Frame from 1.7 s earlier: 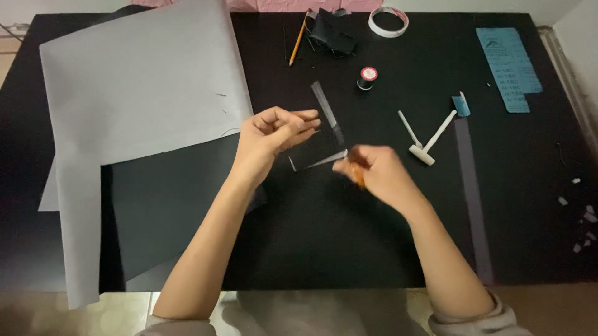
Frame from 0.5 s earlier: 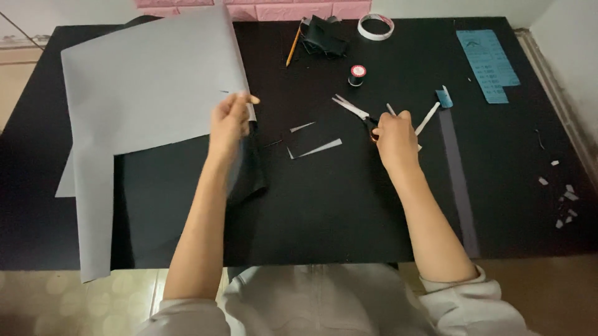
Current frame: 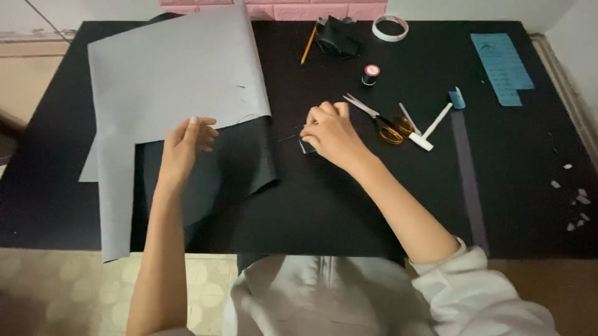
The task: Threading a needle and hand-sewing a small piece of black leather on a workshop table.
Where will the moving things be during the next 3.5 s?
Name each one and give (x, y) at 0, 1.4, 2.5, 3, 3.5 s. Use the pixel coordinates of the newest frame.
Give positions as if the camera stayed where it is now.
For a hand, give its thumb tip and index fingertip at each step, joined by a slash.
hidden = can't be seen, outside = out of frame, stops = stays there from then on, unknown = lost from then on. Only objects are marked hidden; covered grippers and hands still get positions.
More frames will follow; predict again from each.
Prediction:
sewing needle with black thread: hidden (433, 45) (531, 68) (546, 73) (495, 70)
left hand: (196, 117)/(213, 121) (383, 94)/(393, 114) (213, 155)/(217, 174) (168, 147)/(172, 162) (328, 141)/(334, 141)
right hand: (305, 138)/(307, 138) (420, 62)/(420, 61) (517, 79)/(524, 82) (524, 85)/(540, 66) (492, 70)/(490, 74)

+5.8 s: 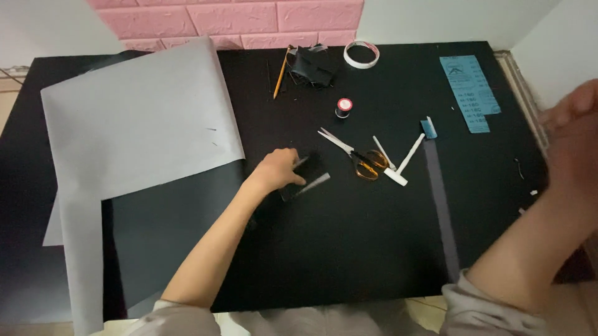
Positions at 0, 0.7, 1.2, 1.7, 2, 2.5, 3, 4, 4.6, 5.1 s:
small black leather piece with grey edge: (304, 177) (339, 143) (336, 150) (330, 150) (330, 148) (317, 148) (326, 161) (335, 164) (342, 165) (342, 166)
left hand: (303, 185)/(296, 166) (329, 156)/(321, 147) (321, 153)/(315, 147) (311, 145)/(308, 139) (312, 145)/(308, 138) (295, 136)/(289, 127) (307, 143)/(302, 133) (325, 159)/(323, 149) (329, 155)/(325, 146) (329, 155)/(325, 146)
right hand: outside/(582, 109) (358, 140)/(364, 147) (362, 135)/(361, 138) (358, 140)/(355, 142) (358, 138)/(356, 144) (342, 153)/(341, 156) (346, 162)/(349, 149) (348, 153)/(350, 137) (354, 146)/(353, 143) (355, 147)/(353, 143)

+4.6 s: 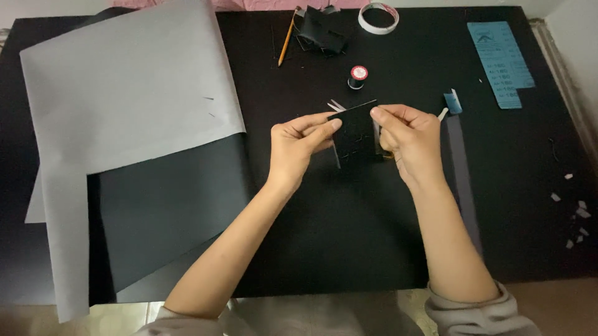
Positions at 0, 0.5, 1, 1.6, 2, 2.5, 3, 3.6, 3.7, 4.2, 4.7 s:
small black leather piece with grey edge: (355, 136) (355, 137) (354, 139) (337, 104) (341, 98) (340, 97) (344, 107) (346, 114) (346, 115) stops
left hand: (341, 123)/(337, 113) (341, 123)/(336, 113) (337, 121)/(331, 114) (294, 103)/(291, 98) (301, 105)/(299, 98) (300, 107)/(298, 99) (318, 102)/(319, 96) (316, 111)/(314, 108) (317, 113)/(315, 110) (321, 112)/(318, 109) (325, 112)/(324, 109)
right hand: (371, 112)/(370, 109) (372, 113)/(370, 109) (373, 113)/(369, 110) (347, 130)/(357, 142) (356, 124)/(371, 136) (358, 121)/(371, 133) (369, 117)/(382, 133) (379, 108)/(379, 113) (380, 107)/(380, 111) (387, 104)/(383, 104) (381, 108)/(386, 112)

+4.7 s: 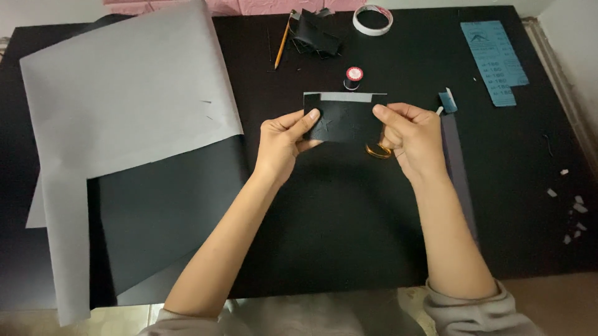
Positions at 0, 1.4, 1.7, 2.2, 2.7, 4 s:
small black leather piece with grey edge: (345, 118) (342, 118) (345, 150) (358, 145) (346, 133) (352, 140)
left hand: (320, 112)/(319, 109) (316, 111)/(314, 110) (331, 138)/(329, 134) (339, 129)/(338, 123) (324, 116)/(320, 112) (340, 125)/(335, 116)
right hand: (375, 107)/(379, 111) (378, 107)/(375, 106) (360, 121)/(361, 110) (373, 111)/(372, 106) (352, 135)/(357, 138) (366, 115)/(367, 117)

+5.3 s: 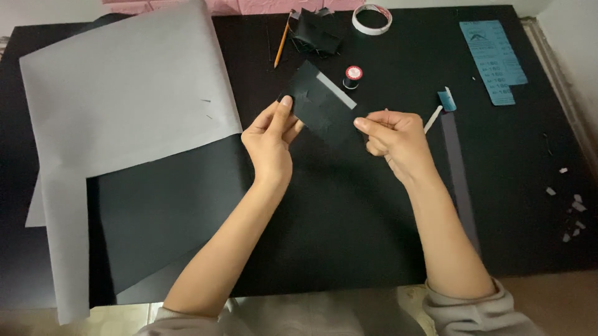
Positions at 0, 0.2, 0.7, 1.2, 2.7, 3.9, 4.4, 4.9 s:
small black leather piece with grey edge: (323, 105) (323, 103) (345, 132) (350, 141) (368, 116) (367, 92) (369, 98) (368, 103)
left hand: (287, 104)/(286, 101) (286, 101)/(282, 98) (320, 113)/(317, 109) (330, 124)/(331, 120) (376, 82)/(375, 82) (356, 55)/(368, 45) (360, 63)/(377, 50) (364, 65)/(382, 50)
right hand: (355, 122)/(356, 123) (358, 126)/(358, 126) (375, 109)/(368, 110) (366, 119)/(366, 112) (384, 85)/(387, 93) (393, 68)/(388, 68) stops

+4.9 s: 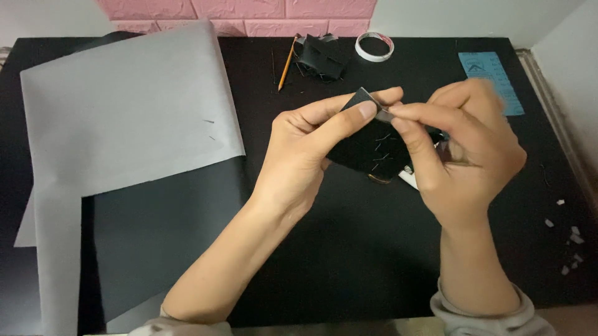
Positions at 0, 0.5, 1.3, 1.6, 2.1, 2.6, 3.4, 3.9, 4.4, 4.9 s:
small black leather piece with grey edge: (375, 142) (376, 147) (386, 162) (386, 163) (390, 166) (394, 161) (396, 158) (362, 128) (363, 130) (300, 73)
sewing needle with black thread: (386, 111) (389, 114) (407, 128) (404, 127) (407, 126) (411, 125) (408, 125) (399, 131) (389, 138) hidden
left hand: (373, 109)/(389, 93) (376, 116)/(388, 99) (396, 133)/(408, 118) (396, 134)/(407, 122) (400, 140)/(398, 138) (397, 139)/(384, 155) (396, 132)/(388, 142) (372, 108)/(376, 104) (361, 97)/(363, 98) (291, 55)/(296, 49)
right hand: (398, 107)/(398, 109) (401, 110)/(401, 106) (410, 115)/(409, 119) (405, 115)/(407, 119) (401, 121)/(406, 125) (413, 115)/(415, 118) (414, 109)/(420, 116) (379, 100)/(381, 111) (423, 140)/(399, 147) (528, 81)/(508, 117)

